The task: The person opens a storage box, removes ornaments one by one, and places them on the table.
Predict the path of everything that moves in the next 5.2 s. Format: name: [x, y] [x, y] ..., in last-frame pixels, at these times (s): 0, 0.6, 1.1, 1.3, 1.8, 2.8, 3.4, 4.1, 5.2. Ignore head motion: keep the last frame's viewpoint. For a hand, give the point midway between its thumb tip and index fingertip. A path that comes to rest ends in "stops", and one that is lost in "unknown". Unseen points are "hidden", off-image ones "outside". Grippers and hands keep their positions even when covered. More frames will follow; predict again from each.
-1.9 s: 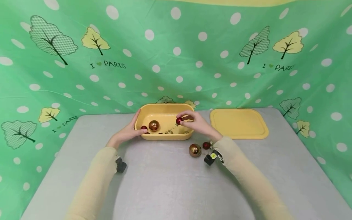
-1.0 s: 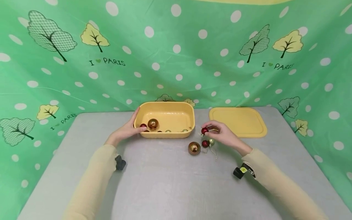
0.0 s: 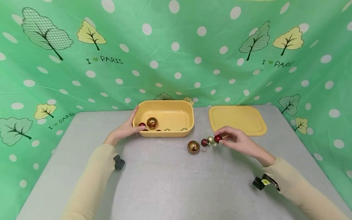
right hand: [217, 139] [216, 142] [216, 139] [215, 139] [216, 137] [189, 122] [171, 123] [163, 128] [161, 127]

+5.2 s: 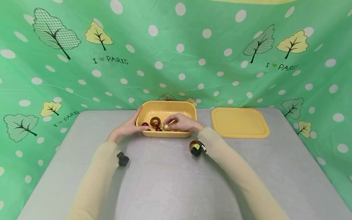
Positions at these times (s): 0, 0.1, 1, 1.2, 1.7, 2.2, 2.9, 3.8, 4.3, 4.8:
small pale gold ball ornament: [166, 127] [166, 126] [180, 118] [185, 118] [198, 122] [211, 126] [227, 134] [225, 140] stops
right hand: [163, 127] [164, 126] [177, 118] [182, 117] [196, 122] [212, 125] [227, 135] [225, 140] [223, 140] [224, 137]

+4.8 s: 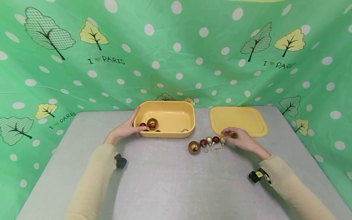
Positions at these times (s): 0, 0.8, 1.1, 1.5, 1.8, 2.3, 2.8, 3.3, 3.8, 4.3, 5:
large bronze ball ornament: [152, 124] [152, 124] [152, 124] [152, 124] [152, 124] [152, 124] [152, 124] [151, 125] [151, 125] [151, 122] [163, 122]
right hand: [222, 137] [204, 127] [193, 124] [178, 123] [169, 123] [157, 121] [153, 120] [150, 123] [149, 124] [149, 121] [163, 121]

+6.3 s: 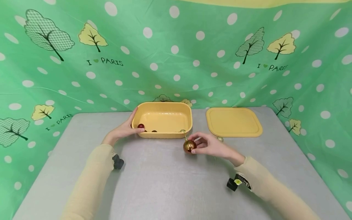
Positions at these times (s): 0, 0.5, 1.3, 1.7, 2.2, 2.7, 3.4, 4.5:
large bronze ball ornament: [190, 147] [193, 162] [195, 155] [195, 153] [199, 155] [195, 157] [194, 150] [198, 153]
large bronze ball ornament: [191, 147] [191, 147] [191, 143] [191, 141] [191, 145] [191, 146] [192, 140] [191, 143]
right hand: [188, 147] [192, 162] [195, 155] [194, 152] [196, 153] [196, 159] [194, 153] [199, 147]

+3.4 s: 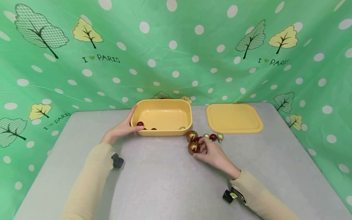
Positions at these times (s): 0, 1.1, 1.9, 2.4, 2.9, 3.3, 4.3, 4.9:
small red ball ornament: [154, 129] [154, 129] [154, 129] [154, 129] [154, 129] [150, 128] [151, 124] [159, 123]
right hand: [194, 151] [199, 145] [174, 130] [161, 125] [152, 129] [147, 129] [150, 124] [157, 122]

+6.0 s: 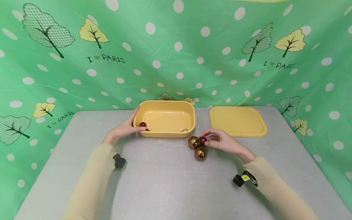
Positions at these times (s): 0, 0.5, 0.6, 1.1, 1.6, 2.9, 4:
small red ball ornament: [203, 141] [209, 148] [209, 150] [208, 153] [207, 152] [207, 152] hidden
right hand: [201, 141] [209, 150] [208, 151] [206, 155] [205, 154] [195, 129] [173, 121]

